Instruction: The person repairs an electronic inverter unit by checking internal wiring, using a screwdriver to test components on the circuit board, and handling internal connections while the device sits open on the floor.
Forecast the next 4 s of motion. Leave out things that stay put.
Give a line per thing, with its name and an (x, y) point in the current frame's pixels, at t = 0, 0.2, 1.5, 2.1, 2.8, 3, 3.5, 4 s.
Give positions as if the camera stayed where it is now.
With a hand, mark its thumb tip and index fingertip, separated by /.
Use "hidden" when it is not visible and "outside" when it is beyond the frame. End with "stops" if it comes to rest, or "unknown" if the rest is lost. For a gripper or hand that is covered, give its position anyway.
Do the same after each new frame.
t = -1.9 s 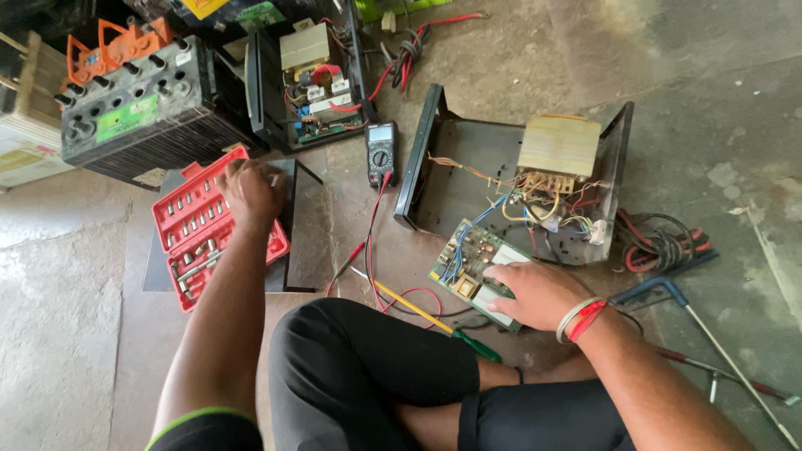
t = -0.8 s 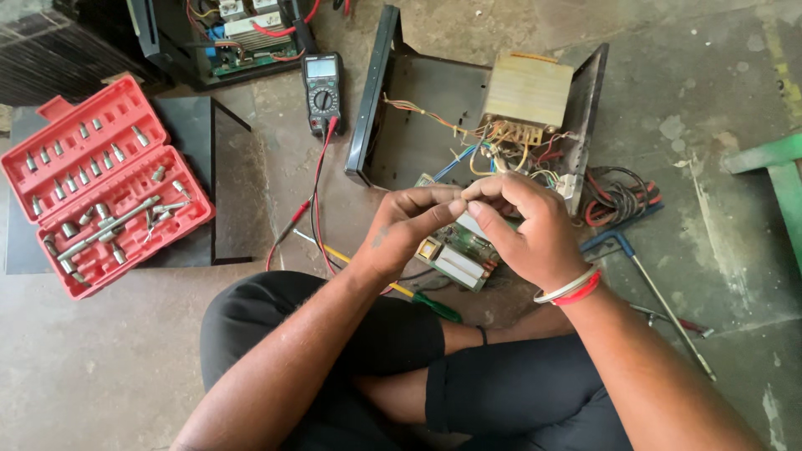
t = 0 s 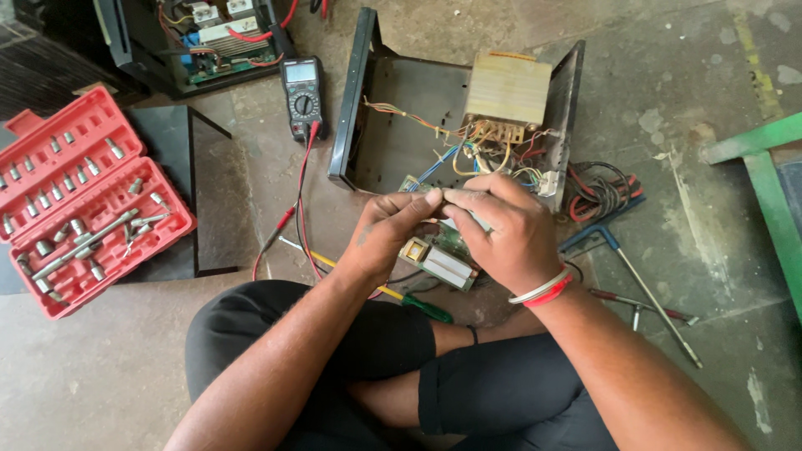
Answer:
open black inverter chassis with transformer: (456, 123) (456, 123) (475, 105) (483, 106) (483, 105) (484, 104) (488, 105) (491, 99)
left hand: (434, 195)/(451, 210) (439, 196)/(452, 215) (384, 39)/outside (384, 35)/outside (391, 33)/outside (392, 33)/outside (391, 37)/outside (388, 41)/outside
right hand: (451, 207)/(452, 192) (448, 208)/(454, 195) outside outside outside outside outside unknown

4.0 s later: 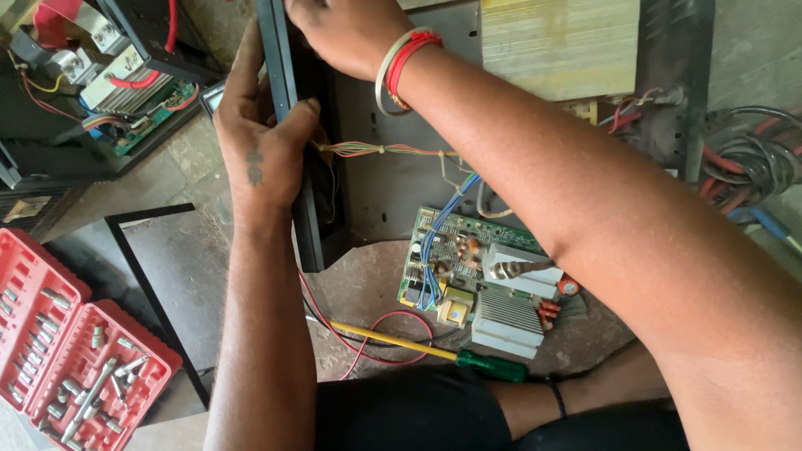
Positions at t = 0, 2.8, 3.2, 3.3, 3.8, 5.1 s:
yellow screwdriver with green handle: (419, 347) (419, 347) (419, 347) (419, 347) (407, 343) (549, 235)
open black inverter chassis with transformer: (476, 115) (492, 111) (493, 114) (482, 117) (455, 119) (455, 119)
left hand: (308, 110)/(258, 18) (300, 116)/(275, 63) (309, 127)/(275, 77) (315, 127)/(266, 76) (317, 355)/(288, 319) (408, 283)/(387, 266)

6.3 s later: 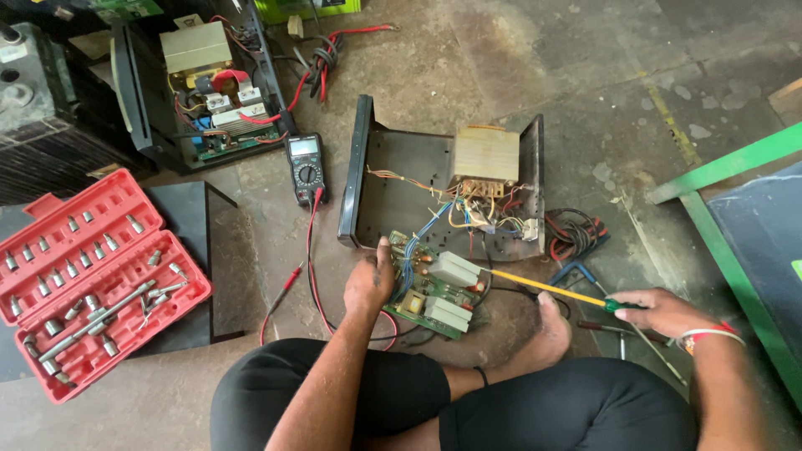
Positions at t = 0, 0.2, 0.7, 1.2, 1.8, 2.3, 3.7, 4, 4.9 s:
yellow screwdriver with green handle: (561, 292) (558, 285) (489, 262) (468, 259) (466, 257) (463, 261) stops
left hand: (384, 241)/(384, 264) (383, 241)/(383, 261) (383, 247)/(384, 258) (383, 251)/(388, 247) (392, 247)/(395, 239) (398, 230)/(394, 250) stops
right hand: (617, 317)/(609, 302) (623, 316)/(617, 303) (548, 287)/(543, 273) (532, 290)/(515, 270) (529, 285)/(523, 266) (529, 286)/(520, 275) (526, 284)/(519, 281) stops

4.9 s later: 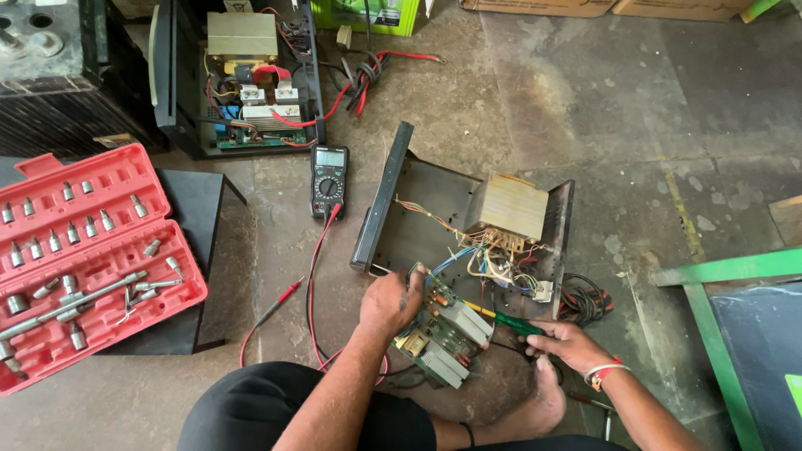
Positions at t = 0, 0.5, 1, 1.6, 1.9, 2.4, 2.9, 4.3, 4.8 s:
right hand: (532, 340)/(522, 332) (538, 328)/(528, 330) (531, 328)/(523, 337) stops

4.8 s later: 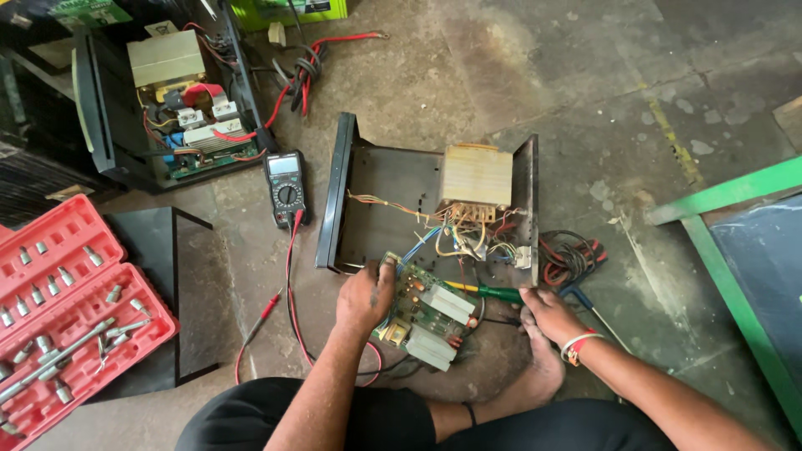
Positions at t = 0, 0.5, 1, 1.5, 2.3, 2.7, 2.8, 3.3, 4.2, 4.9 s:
yellow screwdriver with green handle: (449, 283) (443, 288) (445, 289) (448, 293) (445, 295) (443, 298) (445, 297) (533, 308) (502, 292) (453, 272)
open black inverter chassis with transformer: (432, 204) (429, 213) (432, 212) (437, 212) (439, 212) (434, 217) (435, 216) (432, 215) (413, 217) (419, 217)
left hand: (388, 261)/(381, 266) (342, 283)/(313, 267) (339, 275)/(316, 273) (330, 286)/(314, 274) (330, 288)/(316, 275) (337, 292)/(314, 274) (337, 289)/(314, 274) (338, 282)/(313, 270) (331, 286)/(313, 265) (344, 259)/(313, 251)
right hand: (521, 291)/(523, 311) (518, 301)/(514, 307) (520, 301)/(524, 309) (522, 302)/(523, 315) (522, 303)/(524, 325) (522, 304)/(515, 318) (524, 306)/(516, 315) (620, 340)/(608, 325) (593, 292)/(584, 271) (537, 275)/(526, 270)

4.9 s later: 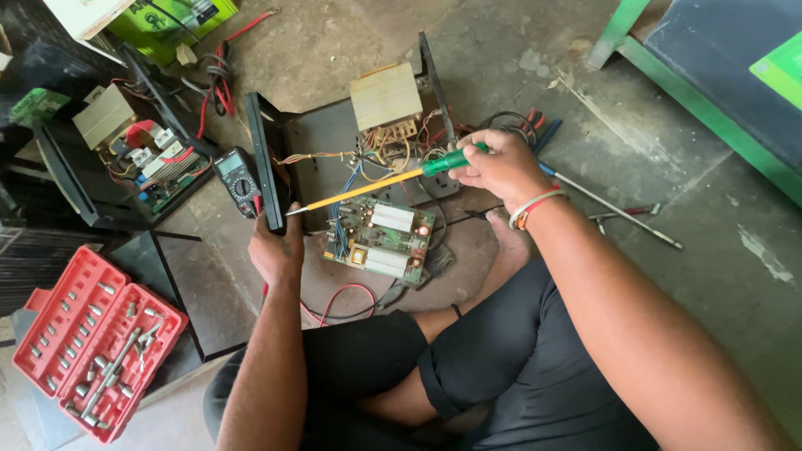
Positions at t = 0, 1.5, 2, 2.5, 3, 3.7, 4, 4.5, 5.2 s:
right hand: (467, 151)/(460, 151) (456, 146)/(464, 161) (450, 164)/(465, 174) (438, 170)/(456, 170) (433, 182)/(445, 168) (425, 184)/(432, 169) (423, 188)/(443, 175) (413, 181)/(430, 164) (393, 188)/(414, 174)

